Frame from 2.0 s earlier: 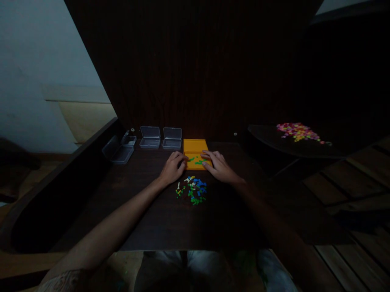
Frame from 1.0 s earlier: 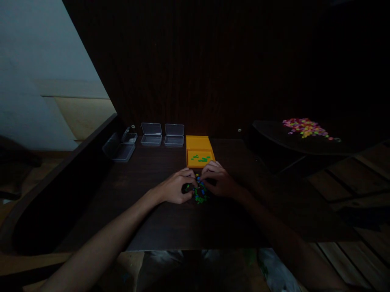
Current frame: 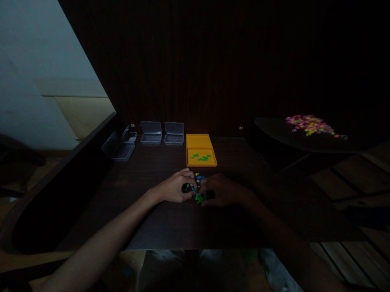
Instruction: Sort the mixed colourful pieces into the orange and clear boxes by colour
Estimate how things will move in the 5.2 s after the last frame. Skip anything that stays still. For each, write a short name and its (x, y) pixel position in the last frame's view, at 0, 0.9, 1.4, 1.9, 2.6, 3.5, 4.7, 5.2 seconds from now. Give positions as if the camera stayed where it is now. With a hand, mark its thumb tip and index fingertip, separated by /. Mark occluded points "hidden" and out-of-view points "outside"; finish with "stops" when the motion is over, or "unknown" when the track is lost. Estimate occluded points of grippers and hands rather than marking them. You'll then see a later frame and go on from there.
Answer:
small green pieces: hidden hidden hidden hidden (193, 176) (189, 166) (190, 160) hidden
small green piece: hidden hidden hidden hidden (207, 169) (207, 169) (209, 164) (213, 157)
left hand: (193, 193)/(197, 193) (193, 192)/(196, 192) (193, 191)/(196, 192) (194, 185)/(196, 185) (193, 176)/(193, 175) (189, 167)/(189, 166) (184, 162)/(193, 159) (186, 167)/(193, 165)
right hand: (203, 205)/(199, 198) (204, 199)/(198, 198) (204, 198)/(199, 198) (202, 196)/(200, 199) (208, 163)/(208, 164) (215, 158)/(211, 158) (210, 164)/(209, 166) (215, 158)/(212, 159)

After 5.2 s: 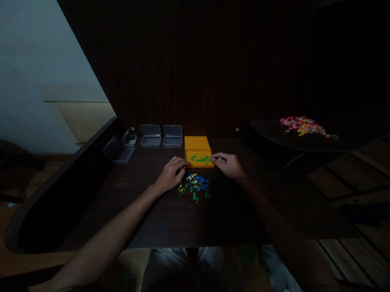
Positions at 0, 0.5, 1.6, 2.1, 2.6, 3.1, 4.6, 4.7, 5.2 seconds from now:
small green pieces: hidden hidden hidden hidden hidden (208, 180) (207, 160) stops
left hand: (184, 167)/(192, 166) (196, 187)/(199, 186) (193, 189)/(197, 190) (191, 199)/(198, 201) (195, 202)/(201, 202) stops
right hand: (212, 159)/(210, 160) (210, 199)/(205, 195) (208, 201)/(206, 199) (213, 199)/(208, 197) (214, 198)/(209, 193) (211, 186)/(210, 183) (212, 162)/(204, 158) stops

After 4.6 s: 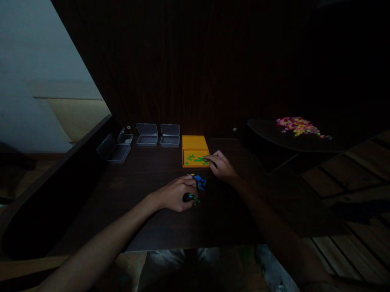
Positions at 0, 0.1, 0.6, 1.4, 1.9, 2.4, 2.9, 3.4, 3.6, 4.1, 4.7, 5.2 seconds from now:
small green pieces: hidden hidden hidden hidden hidden hidden (190, 178) (192, 171) (193, 171) (191, 159) (192, 158) hidden
left hand: (194, 202)/(198, 202) (194, 202)/(198, 202) (194, 202)/(198, 202) (195, 201)/(198, 202) (194, 196)/(195, 199) (193, 193)/(195, 196) (189, 179)/(191, 179) (192, 172)/(192, 171) (194, 171)/(194, 170) (190, 160)/(191, 160) (193, 160)/(194, 162) (180, 160)/(187, 161)
right hand: (210, 162)/(201, 158) (210, 162)/(201, 159) (208, 165)/(203, 157) (205, 168)/(203, 155) (206, 166)/(204, 158) (204, 168)/(201, 159) (206, 163)/(203, 162) (191, 170)/(192, 175) (193, 171)/(192, 172) (205, 157)/(204, 156) (206, 157)/(204, 153) (208, 157)/(207, 155)

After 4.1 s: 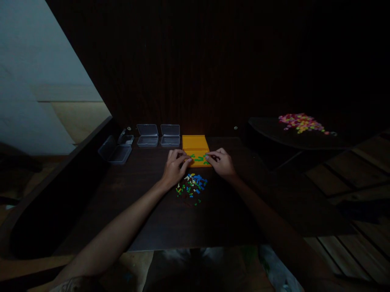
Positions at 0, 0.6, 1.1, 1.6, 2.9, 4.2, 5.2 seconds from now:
left hand: (191, 160)/(192, 159) (194, 160)/(195, 161) (181, 160)/(188, 161) (192, 178)/(197, 179) (196, 191)/(198, 192) (194, 192)/(198, 193) (202, 191)/(205, 192)
right hand: (206, 157)/(205, 156) (207, 157)/(205, 152) (209, 156)/(208, 155) (206, 183)/(201, 184) (210, 162)/(208, 162) (210, 160)/(207, 160) (209, 159)/(206, 159)

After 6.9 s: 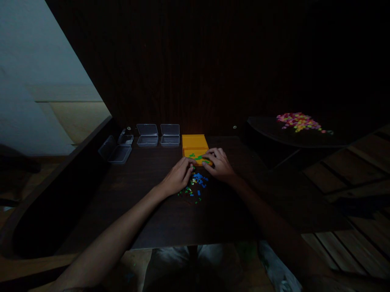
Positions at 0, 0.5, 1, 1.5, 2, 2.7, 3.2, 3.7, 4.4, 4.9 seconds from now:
left hand: (193, 169)/(196, 166) (198, 165)/(192, 162) (194, 163)/(193, 161) (191, 159)/(194, 159) (188, 162)/(195, 160) (186, 174)/(191, 173) (185, 181)/(189, 182) (189, 190)/(192, 190) (193, 190)/(193, 193) (190, 184)/(190, 187)
right hand: (203, 163)/(201, 158) (196, 166)/(193, 168) (199, 161)/(200, 165) (203, 155)/(204, 158) (203, 158)/(200, 160) (199, 193)/(195, 193) (199, 192)/(196, 193) (202, 203)/(199, 202) (207, 215)/(205, 213) (200, 207)/(200, 204)

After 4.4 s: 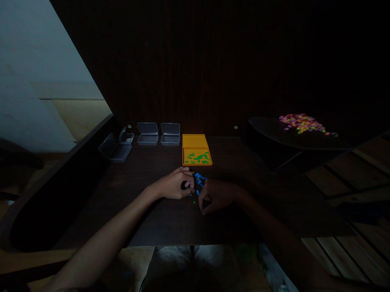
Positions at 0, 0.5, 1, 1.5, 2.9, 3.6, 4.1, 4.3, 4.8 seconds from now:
small green pieces: hidden hidden hidden hidden (192, 201) (205, 159) (205, 156) (204, 156) hidden
small green pieces: hidden hidden hidden hidden (186, 172) (188, 161) (189, 157) (189, 157) hidden
left hand: (192, 190)/(191, 193) (189, 183)/(189, 187) (185, 195)/(189, 197) (184, 195)/(189, 196) (187, 171)/(187, 171) (187, 162)/(190, 161) (184, 162)/(189, 155) (184, 162)/(189, 157) (180, 170)/(183, 169)
right hand: (205, 215)/(203, 213) (198, 207)/(198, 204) (196, 206)/(191, 201) (196, 206)/(191, 203) (193, 201)/(194, 205) (205, 158)/(205, 159) (205, 155)/(205, 156) (205, 156)/(204, 156) (202, 165)/(199, 166)

